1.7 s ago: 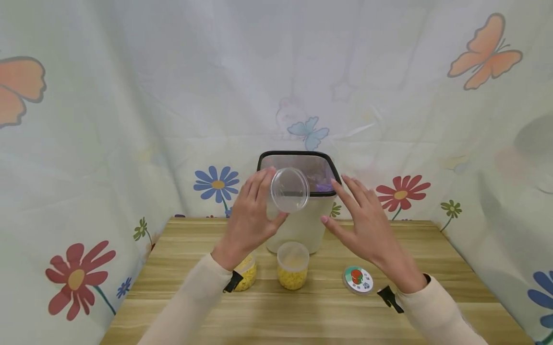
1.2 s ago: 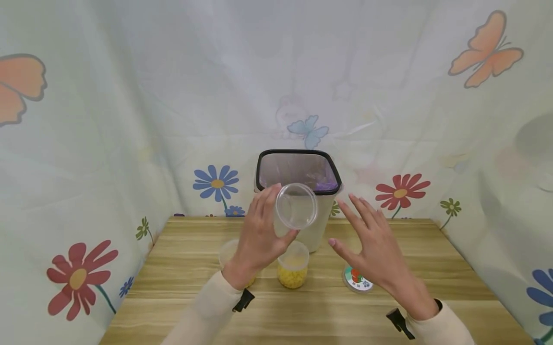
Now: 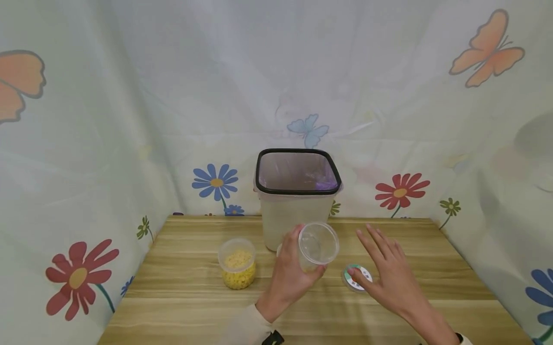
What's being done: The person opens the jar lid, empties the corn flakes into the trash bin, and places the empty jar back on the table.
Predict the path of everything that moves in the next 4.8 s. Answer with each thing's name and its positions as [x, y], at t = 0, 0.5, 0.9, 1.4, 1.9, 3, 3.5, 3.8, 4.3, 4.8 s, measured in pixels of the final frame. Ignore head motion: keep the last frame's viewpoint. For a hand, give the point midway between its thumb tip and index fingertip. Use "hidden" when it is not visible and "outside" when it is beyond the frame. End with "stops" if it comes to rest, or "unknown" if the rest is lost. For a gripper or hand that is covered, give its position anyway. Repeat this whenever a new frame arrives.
empty clear plastic jar: [316, 246] [328, 255] [334, 259] [337, 264] [337, 266] stops
left hand: [317, 243] [329, 251] [334, 256] [338, 260] [338, 262] [338, 266] [339, 266] [339, 264] [347, 256] [349, 254]
right hand: [355, 248] [361, 258] [367, 264] [368, 266] [369, 268] [365, 268] [364, 268] [364, 265] [372, 261] [374, 259]

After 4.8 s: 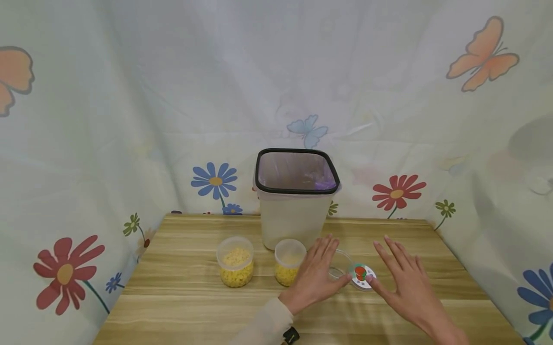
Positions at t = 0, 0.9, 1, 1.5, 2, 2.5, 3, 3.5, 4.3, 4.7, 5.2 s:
small lidded jar of corn flakes: [289, 263] [289, 263] [289, 263] [289, 263] [289, 263] [293, 261] [293, 261] [293, 261] [293, 251] stops
left hand: [346, 253] [321, 249] [318, 248] [303, 249] [295, 247] [292, 250] [294, 255] [295, 255] [295, 247] stops
right hand: [372, 257] [351, 253] [348, 251] [329, 246] [320, 242] [315, 243] unknown

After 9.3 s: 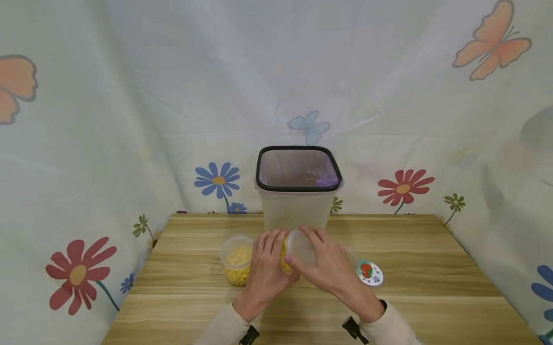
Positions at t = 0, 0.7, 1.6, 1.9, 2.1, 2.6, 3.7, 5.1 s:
right hand: [297, 240] [298, 255] [296, 238] [299, 235] [299, 237] [295, 246] [297, 233] [292, 251]

